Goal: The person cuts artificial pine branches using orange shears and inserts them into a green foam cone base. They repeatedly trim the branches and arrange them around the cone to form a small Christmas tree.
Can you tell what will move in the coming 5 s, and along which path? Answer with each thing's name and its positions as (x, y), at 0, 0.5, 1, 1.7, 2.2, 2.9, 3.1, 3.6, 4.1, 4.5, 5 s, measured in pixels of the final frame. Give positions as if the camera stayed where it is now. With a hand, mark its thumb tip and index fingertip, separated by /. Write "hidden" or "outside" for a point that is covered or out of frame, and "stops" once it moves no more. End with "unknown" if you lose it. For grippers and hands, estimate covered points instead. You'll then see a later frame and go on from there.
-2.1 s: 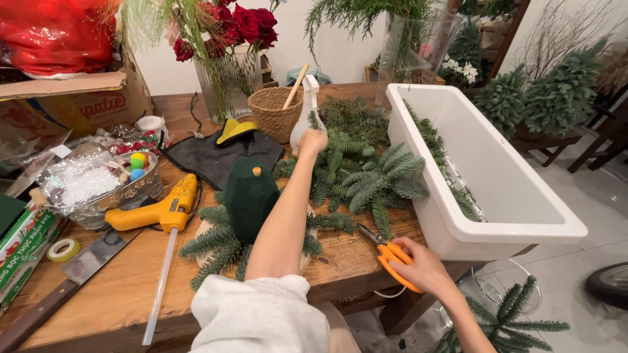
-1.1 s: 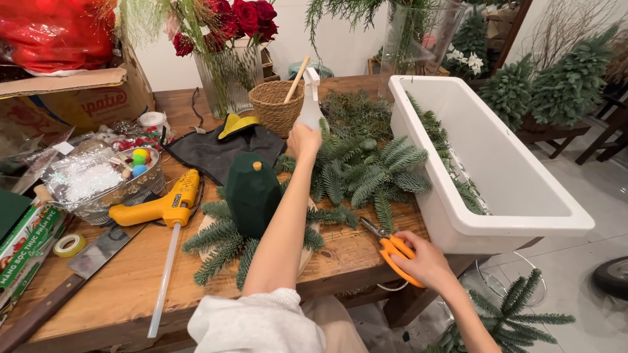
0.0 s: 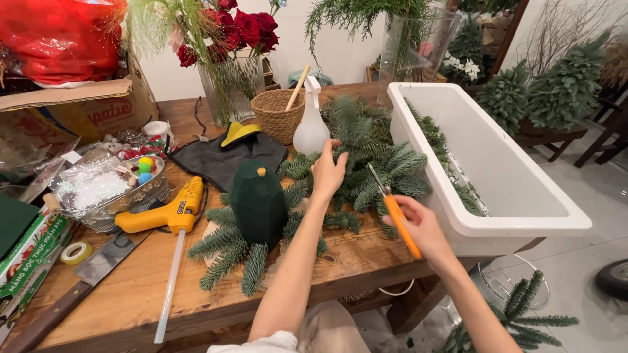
orange-handled shears: (394, 211) (385, 193) (379, 178) (383, 179) (568, 175) (557, 185) (557, 186) (568, 185) stops
short fir sprig: hidden (346, 150) (340, 152) (348, 132) (474, 139) (483, 154) (481, 155) (472, 149) (489, 150) (489, 154) (488, 148)
forked fir branch: (351, 127) (379, 133) (368, 124) (388, 157) hidden hidden hidden hidden hidden hidden hidden
left hand: (346, 154)/(340, 145) (352, 155)/(351, 141) (346, 153)/(347, 146) (358, 138)/(343, 127) (469, 140)/(476, 133) (473, 149)/(482, 146) (467, 152)/(478, 146) (452, 149)/(469, 143) (468, 148)/(489, 146) (467, 152)/(489, 149) (467, 147)/(487, 143)
right hand: (383, 218)/(389, 198) (378, 189)/(376, 182) (365, 173)/(368, 174) (366, 175)/(371, 178) (531, 187)/(560, 155) (525, 197)/(546, 180) (524, 195)/(546, 185) (532, 197)/(554, 185) (531, 193)/(550, 185) stops

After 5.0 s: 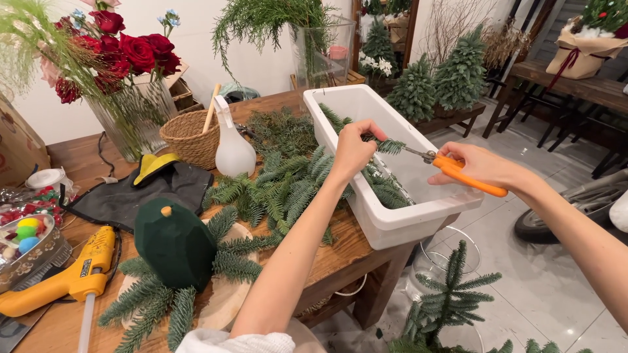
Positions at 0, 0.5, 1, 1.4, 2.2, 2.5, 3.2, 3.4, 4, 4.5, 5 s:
orange-handled shears: (451, 167) (446, 167) (446, 171) (367, 243) (314, 251) stops
short fir sprig: (387, 145) (387, 149) (380, 138) (287, 282) (218, 299) (225, 285) (188, 307) (159, 299) (133, 290) stops
left hand: (369, 147)/(385, 141) (369, 152)/(384, 146) (370, 146)/(382, 130) (283, 275)/(275, 273) (220, 317)/(205, 313) (159, 327)/(161, 317) (135, 305)/(132, 292) (163, 323)/(139, 291) (128, 305)/(135, 290) (129, 297)/(133, 288) (138, 292)/(134, 289)
right hand: (428, 181)/(442, 172) (426, 181)/(437, 173) (433, 185)/(443, 159) (358, 266)/(348, 231) (185, 324)/(196, 297) (207, 304)/(206, 288) (168, 296)/(174, 287) (141, 294)/(154, 290) (161, 246)/(191, 208) (145, 263)/(168, 213) (139, 264)/(163, 215)

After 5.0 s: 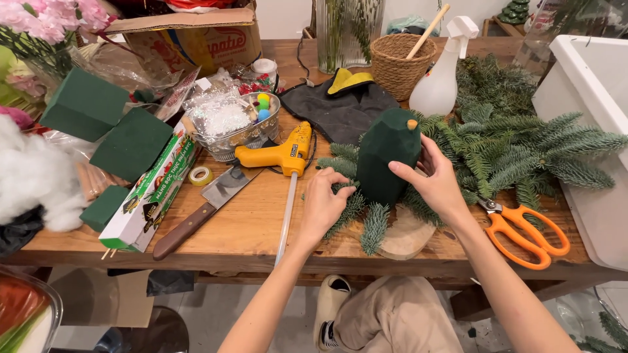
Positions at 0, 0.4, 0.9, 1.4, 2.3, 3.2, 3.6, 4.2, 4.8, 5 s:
orange-handled shears: (520, 229) (520, 229) (520, 229) (510, 231) (541, 237) (540, 197) (597, 199) (565, 221) (552, 208) (516, 208)
large blue-green fir branch: (551, 151) (551, 151) (551, 151) (551, 151) (566, 147) (529, 43) (523, 47) (545, 66) (570, 67) (574, 106)
dark green fir branch: hidden hidden hidden hidden hidden (566, 161) (593, 161) (550, 187) (544, 182) (543, 178)
left hand: (352, 190)/(349, 186) (358, 188)/(353, 184) (338, 175)/(334, 183) (306, 174)/(313, 178) (526, 166)/(519, 150) (505, 66)/(494, 69) (485, 64)/(477, 69) (506, 85)/(495, 89) (512, 92)/(500, 91) (499, 112)/(493, 104)
right hand: (386, 166)/(407, 128) (384, 167)/(406, 129) (395, 171)/(416, 132) (509, 236)/(519, 218) (545, 243)/(545, 220) (539, 204)/(553, 190) (571, 187)/(590, 182) (546, 213)/(557, 210) (532, 205)/(549, 198) (495, 208)/(506, 200)

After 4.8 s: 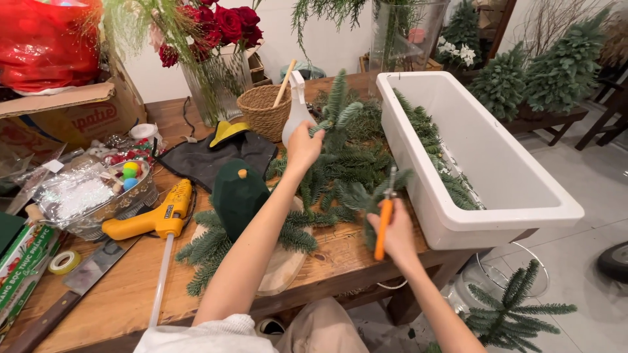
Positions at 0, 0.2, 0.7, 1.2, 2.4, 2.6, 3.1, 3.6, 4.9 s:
orange-handled shears: (385, 216) (363, 222) (381, 229) (385, 223) (397, 214) (399, 212) (400, 214) (399, 211) (507, 159)
large blue-green fir branch: (337, 114) (351, 140) (329, 151) stops
dark green fir branch: (373, 196) (372, 193) (393, 185) hidden hidden hidden hidden hidden hidden
yellowish-green fir branch: hidden hidden (293, 174) (293, 174) (367, 118) (387, 168) stops
bushy fir branch: hidden hidden hidden (464, 187) (464, 187) (464, 187) (469, 191) (474, 144) (441, 132)
left hand: (324, 131)/(321, 131) (323, 148)/(320, 141) (404, 177)/(402, 174) (367, 173)/(365, 164) (350, 123)/(346, 113) (377, 119)/(389, 118) (452, 185)/(442, 165) (445, 124)/(457, 119) (421, 110)/(429, 86)
right hand: (367, 217)/(379, 209) (341, 227)/(354, 217) (368, 235)/(375, 217) (379, 230)/(379, 212) (376, 217)/(388, 212) (378, 216)/(391, 214) (377, 220)/(393, 217) (375, 217)/(390, 211) (498, 173)/(495, 149)

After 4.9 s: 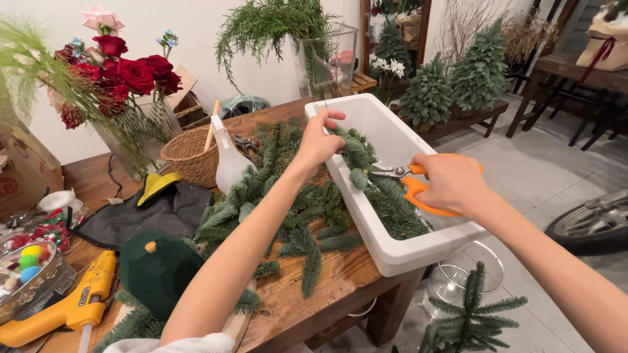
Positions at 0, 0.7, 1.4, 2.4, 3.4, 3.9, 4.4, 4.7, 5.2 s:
orange-handled shears: (422, 182) (412, 194) (433, 183) (448, 180) (451, 182) (443, 181) (441, 180) (377, 243) (290, 306)
bushy fir branch: (361, 162) (370, 179) (394, 209) (394, 209) (394, 209) (394, 209) (394, 209) hidden hidden
slender fir sprig: (351, 145) (357, 157) (359, 160) (362, 155) (375, 159) (371, 160) (360, 161) (276, 291) outside
left hand: (338, 142)/(342, 118) (351, 158)/(362, 136) (347, 163)/(356, 132) (347, 159)/(352, 130) (362, 163)/(368, 138) (365, 165)/(369, 136) (354, 165)/(350, 146) (278, 297)/(270, 295) outside
right hand: (421, 194)/(415, 169) (411, 202)/(408, 188) (419, 198)/(423, 173) (424, 193)/(437, 188) (432, 199)/(445, 189) (426, 198)/(449, 184) (424, 192)/(439, 176) (364, 251)/(363, 225) (304, 301)/(305, 269)

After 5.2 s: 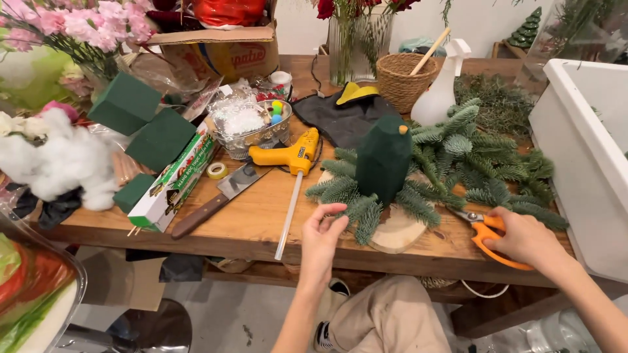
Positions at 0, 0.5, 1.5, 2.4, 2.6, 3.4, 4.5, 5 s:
left hand: (350, 218)/(347, 208) (354, 214)/(346, 214) (321, 210)/(322, 208) (354, 222)/(338, 205) (354, 214)/(338, 199) (368, 214)/(354, 198) (361, 199)/(359, 202) (364, 197)/(361, 199)
right hand: (485, 242)/(492, 217) (374, 206)/(369, 212) (355, 211)/(365, 208) (425, 163)/(421, 152) (420, 123)/(426, 108) (369, 146)/(391, 115) stops

